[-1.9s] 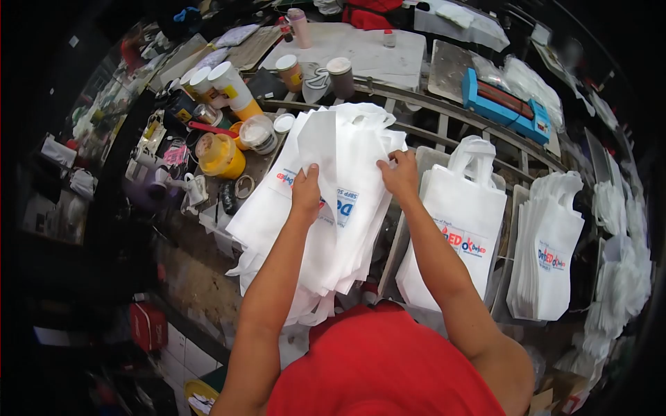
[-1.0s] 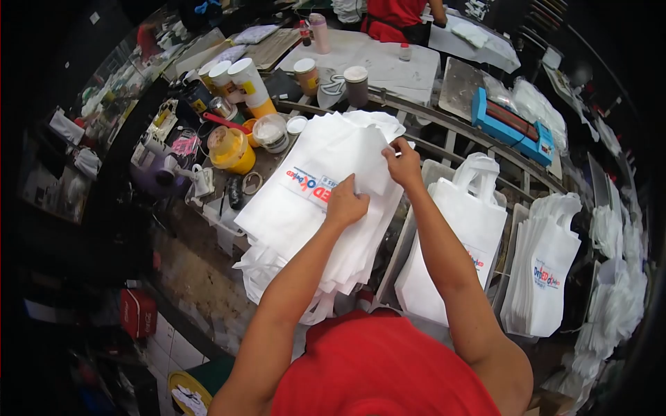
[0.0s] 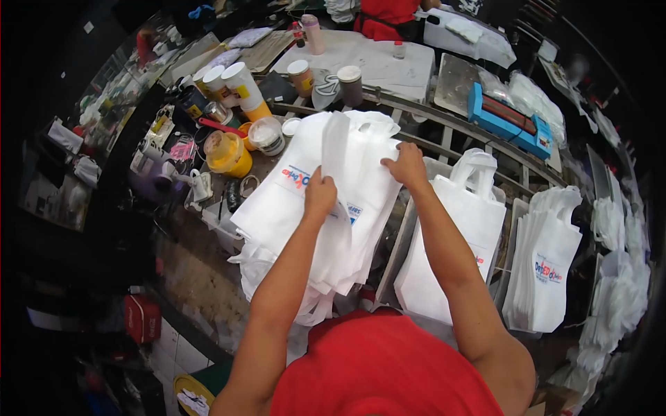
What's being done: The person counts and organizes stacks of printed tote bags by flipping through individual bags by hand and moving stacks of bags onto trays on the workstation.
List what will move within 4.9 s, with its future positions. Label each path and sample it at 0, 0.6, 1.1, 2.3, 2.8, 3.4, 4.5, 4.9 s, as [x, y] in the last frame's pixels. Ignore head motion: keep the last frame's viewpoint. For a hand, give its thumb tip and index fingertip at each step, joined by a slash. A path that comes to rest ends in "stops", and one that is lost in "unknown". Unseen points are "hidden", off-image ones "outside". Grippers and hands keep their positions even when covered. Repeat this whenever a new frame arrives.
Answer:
bunch of white printed tote bags: [300, 192] [302, 187] [285, 185] [318, 194] [302, 213] [323, 175] [456, 247] [455, 249]
left hand: [329, 177]/[329, 167] [340, 175]/[338, 161] [314, 171]/[315, 155] [289, 247]/[296, 246] [247, 233]/[247, 219] [266, 211]/[256, 189] [417, 253]/[412, 240] [406, 285]/[414, 262]
right hand: [390, 151]/[400, 139] [382, 134]/[378, 138] [383, 158]/[393, 150] [416, 149]/[385, 160] [353, 222]/[355, 203] [400, 203]/[404, 180] [486, 270]/[488, 276] [471, 265]/[479, 262]

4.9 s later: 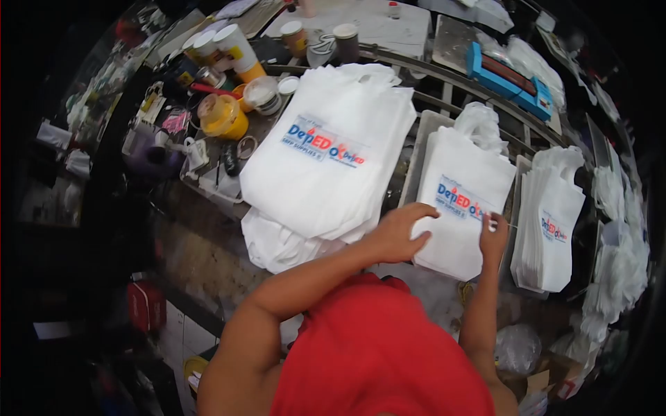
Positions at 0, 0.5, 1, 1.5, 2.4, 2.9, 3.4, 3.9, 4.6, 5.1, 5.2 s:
bunch of white printed tote bags: [325, 148] [314, 154] [309, 152] [307, 155] [307, 146] [306, 147] [305, 150] [308, 156] [309, 152] [305, 147] [304, 147]
left hand: [422, 230]/[429, 205] [297, 214]/[300, 197] [293, 197]/[301, 187] [283, 194]/[290, 184] [280, 183]/[286, 170] [275, 186]/[286, 171] [280, 188]/[288, 175] [297, 212]/[300, 189] [281, 184]/[286, 171] [276, 180]/[279, 167] [273, 179]/[276, 167]
right hand: [481, 215]/[488, 213] [363, 221]/[359, 206] [336, 212]/[337, 206] [341, 209]/[337, 197] [336, 214]/[335, 201] [348, 227]/[347, 215] [354, 223]/[348, 211] [337, 204]/[340, 205] [341, 206]/[338, 201] [345, 221]/[345, 210] [349, 225]/[347, 216]

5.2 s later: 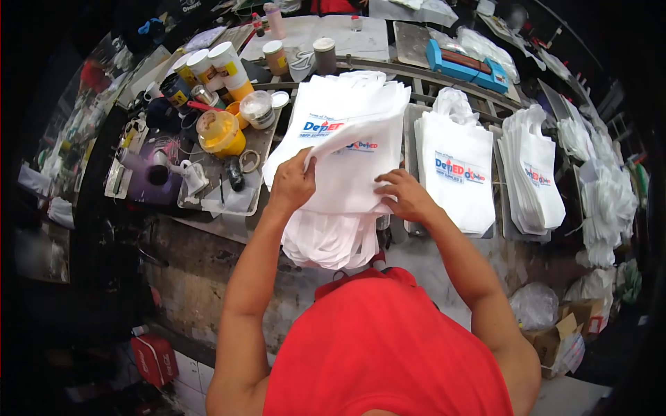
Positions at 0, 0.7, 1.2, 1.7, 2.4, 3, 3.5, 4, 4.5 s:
left hand: [313, 159]/[315, 148] [330, 168]/[333, 153] [322, 161]/[326, 148] [320, 160]/[324, 145] [326, 161]/[329, 149] [320, 162]/[325, 147] [331, 171]/[333, 157] [331, 169]/[332, 159] [326, 167]/[329, 150]
right hand: [385, 192]/[382, 185] [380, 158]/[383, 158] [386, 179]/[379, 174] [390, 177]/[383, 165] [381, 171]/[380, 170] [389, 187]/[385, 176] [380, 164]/[378, 159] [379, 182]/[376, 179] [377, 193]/[375, 171]

